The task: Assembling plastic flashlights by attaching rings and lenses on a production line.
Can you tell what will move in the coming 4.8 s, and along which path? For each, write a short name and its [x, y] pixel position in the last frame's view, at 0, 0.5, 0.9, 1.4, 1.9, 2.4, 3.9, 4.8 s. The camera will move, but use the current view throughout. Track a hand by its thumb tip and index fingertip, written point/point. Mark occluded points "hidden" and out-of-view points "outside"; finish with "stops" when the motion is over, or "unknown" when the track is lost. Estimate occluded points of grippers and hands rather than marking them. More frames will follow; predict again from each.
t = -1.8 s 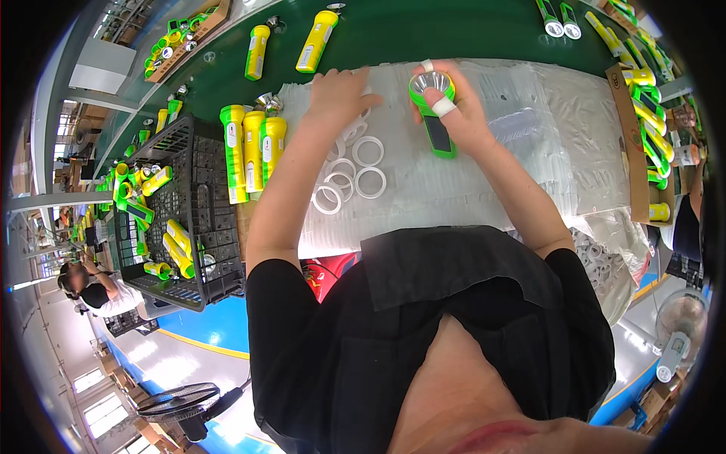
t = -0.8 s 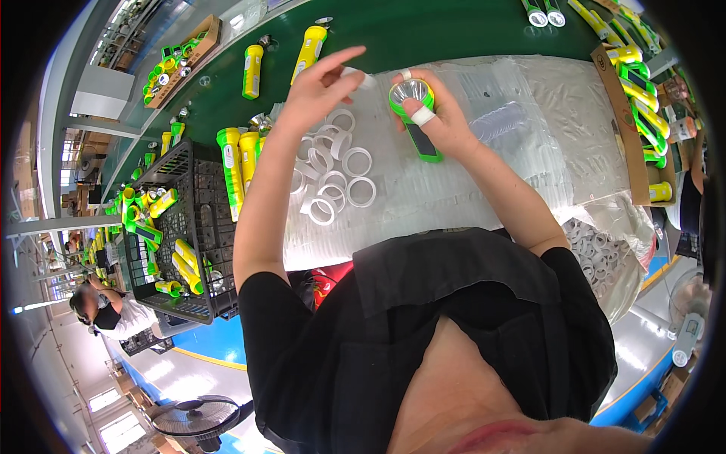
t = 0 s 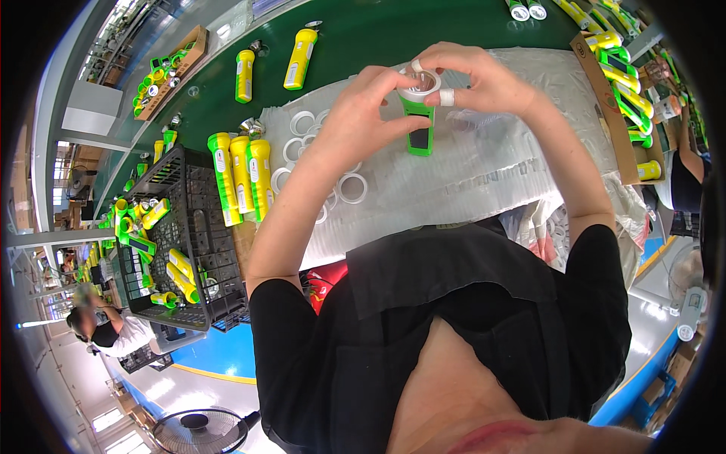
green and yellow flashlight: [420, 118] [424, 123] [426, 125] [434, 160] outside outside stops
green and yellow flashlight: [299, 59] [299, 59] [299, 59] [299, 59] [299, 59] [353, 39] [446, 190] [417, 125]
white plastic ring: [417, 82] [428, 77] [429, 84] [493, 129] outside outside stops
white plastic ring: [346, 159] [346, 159] [346, 159] [346, 159] [346, 159] [346, 159] [346, 159] [355, 93]
left hand: [422, 118]/[415, 84] [441, 105]/[425, 82] [438, 106]/[423, 84] [443, 172]/[456, 100] [347, 23]/[327, 2] outside [425, 157]/[442, 135] [367, 108]/[365, 87]
right hand: [431, 99]/[410, 61] [419, 86]/[446, 59] [428, 97]/[430, 66] [469, 122]/[445, 81] outside [336, 40]/[337, 36] [428, 155]/[411, 149] [402, 100]/[396, 80]

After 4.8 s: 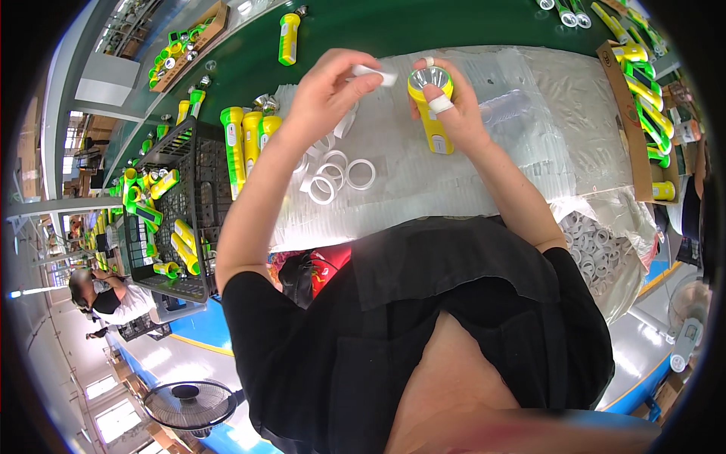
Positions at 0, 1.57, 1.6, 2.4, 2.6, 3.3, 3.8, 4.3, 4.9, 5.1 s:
green and yellow flashlight: [433, 111] [445, 138] [441, 140] [400, 24] outside outside hidden hidden hidden hidden
green and yellow flashlight: [288, 39] [288, 39] [288, 39] [288, 39] [309, 35] [384, 32] [464, 170] [519, 178] [515, 175] [500, 173]
white plastic ring: [373, 75] [456, 97] [454, 97] [424, 11] outside outside hidden hidden hidden hidden
clear plastic lens: hidden hidden hidden hidden hidden hidden hidden hidden [483, 100] [496, 127]
left hand: [384, 92]/[384, 70] [471, 109]/[462, 82] [471, 109]/[462, 81] [426, 48]/[414, 17] [355, 7]/outside outside [451, 110]/[463, 114] [483, 119]/[474, 86] [480, 114]/[480, 88] [482, 135]/[497, 110]
right hand: [421, 87]/[417, 66] [461, 97]/[476, 68] [461, 95]/[474, 68] [441, 8]/[440, 2] outside [360, 32]/outside [447, 136]/[437, 121] [528, 135]/[509, 123] [519, 131]/[501, 123] [498, 133]/[478, 122]

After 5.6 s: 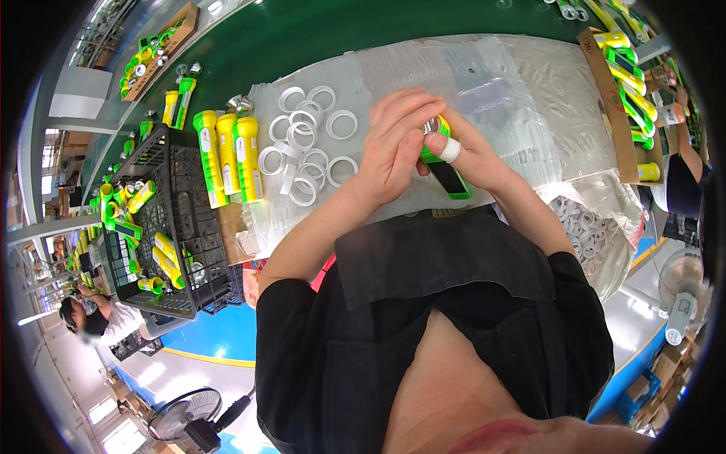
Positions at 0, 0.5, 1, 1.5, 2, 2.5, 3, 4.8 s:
green and yellow flashlight: [444, 162] [432, 154] [431, 150] [436, 128] [467, 139] [453, 138] [443, 161] [427, 159]
clear plastic lens: [450, 120] [413, 124] [417, 131] hidden hidden hidden hidden [417, 138]
left hand: [425, 132]/[441, 105] [402, 130]/[420, 92] [400, 135]/[422, 97] [404, 114]/[411, 99] [420, 110]/[435, 106] [406, 104]/[412, 96] [407, 127]/[439, 93] [413, 128]/[416, 88]
right hand: [426, 132]/[408, 113] [422, 139]/[395, 111] [413, 144]/[396, 111] [410, 144]/[421, 104] [435, 150]/[434, 115] [419, 145]/[423, 106] [424, 140]/[402, 109] [430, 145]/[391, 123]

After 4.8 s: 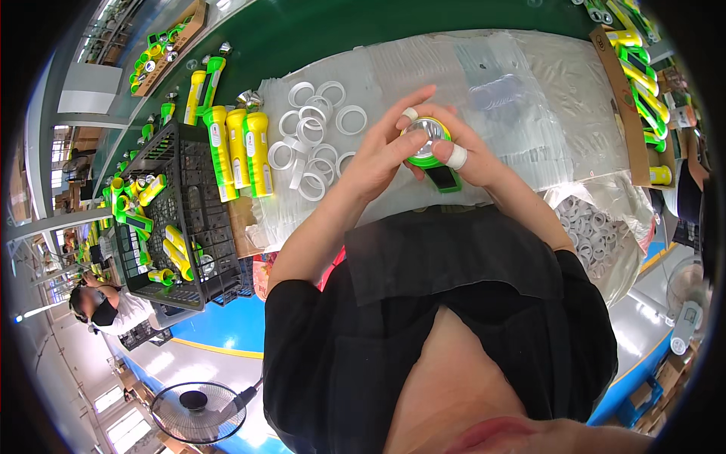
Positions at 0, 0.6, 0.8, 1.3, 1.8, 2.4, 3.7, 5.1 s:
green and yellow flashlight: [436, 157] [430, 142] [422, 103] [420, 106] [427, 108] [441, 111] [441, 113] [407, 102]
white plastic ring: [352, 120] [352, 120] [352, 120] [379, 72] [406, 76] [449, 75] [459, 76] [400, 102]
clear plastic lens: [425, 135] [424, 121] [415, 76] hidden hidden hidden hidden hidden
left hand: [421, 125]/[425, 84] [398, 110]/[409, 89] [363, 119]/[370, 85] [387, 98]/[370, 81] [416, 108]/[406, 80] [460, 106]/[444, 74] [465, 108]/[446, 43] [397, 111]/[374, 78]
right hand: [438, 142]/[400, 120] [421, 134]/[404, 103] [410, 85]/[402, 62] [403, 87]/[396, 62] [427, 86]/[410, 43] [470, 88]/[447, 58] [461, 84]/[465, 56] [390, 83]/[397, 68]

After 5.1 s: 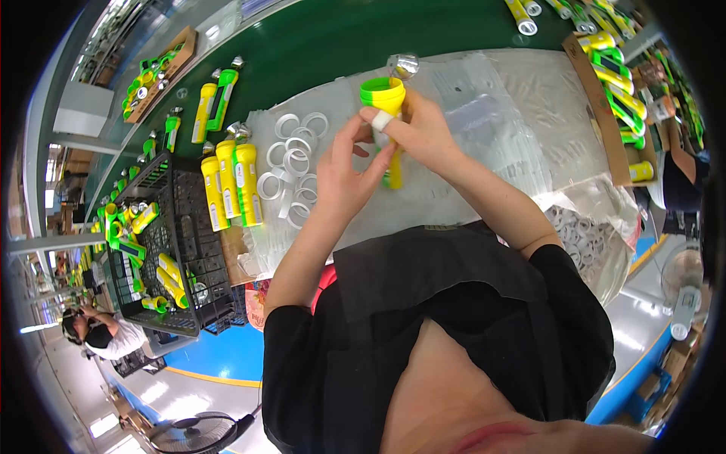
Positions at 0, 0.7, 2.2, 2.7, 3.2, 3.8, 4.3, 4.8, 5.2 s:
green and yellow flashlight: [387, 131] [431, 203] [466, 169] [485, 162] [490, 165] [454, 174] [423, 124] [416, 118] [416, 124]
white plastic ring: [314, 124] [314, 124] [314, 124] [314, 124] [314, 124] [314, 124] [375, 95] [397, 74] [402, 83]
clear plastic lens: hidden hidden hidden hidden [450, 107] [447, 138] [423, 93] hidden hidden
left hand: [378, 139]/[355, 109] [428, 181]/[438, 157] [361, 126]/[350, 105] [452, 124]/[440, 93] [457, 124]/[456, 93] [446, 146]/[463, 121] [385, 102]/[385, 74] [406, 103]/[398, 80] [409, 116]/[408, 86]
right hand: [370, 114]/[377, 98] [413, 167]/[400, 148] [480, 137]/[456, 120] [499, 143]/[490, 117] [512, 135]/[492, 116] [447, 144]/[430, 126] [430, 97]/[414, 77] [410, 89]/[401, 70] [407, 98]/[399, 74]

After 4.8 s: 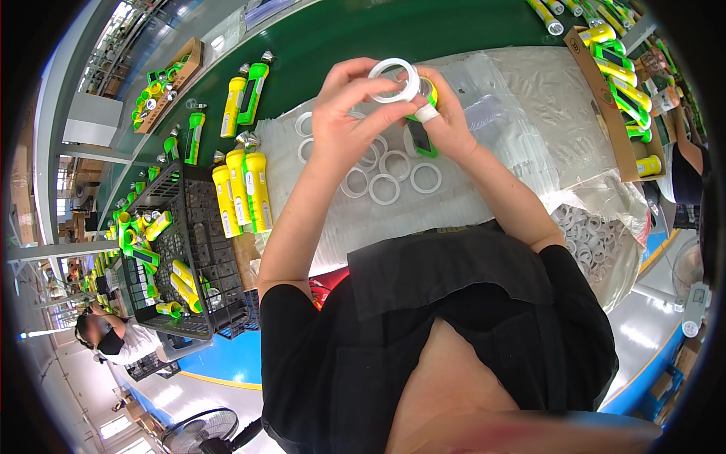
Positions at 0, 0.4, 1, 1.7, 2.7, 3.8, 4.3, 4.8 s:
green and yellow flashlight: [420, 121] [420, 128] [438, 129] [450, 130] [450, 121] outside outside hidden
green and yellow flashlight: [252, 93] [252, 93] [252, 93] [252, 93] [252, 93] [292, 47] [468, 144] [485, 212]
white plastic ring: [392, 81] [398, 89] [431, 95] [463, 94] [467, 94] [516, 10] [516, 10] hidden
clear plastic lens: hidden hidden hidden hidden [466, 85] [508, 15] hidden hidden
left hand: [406, 108]/[396, 86] [411, 120]/[407, 91] [436, 126]/[431, 95] [472, 128]/[459, 97] [471, 128]/[459, 74] [313, 66]/[293, 45] [408, 64]/[429, 62] [470, 157]/[485, 152]
right hand: [410, 94]/[401, 75] [408, 102]/[399, 79] [441, 111]/[434, 68] [469, 114]/[472, 87] [461, 100]/[472, 74] [452, 14]/[455, 5] [458, 126]/[442, 108] [454, 164]/[434, 156]

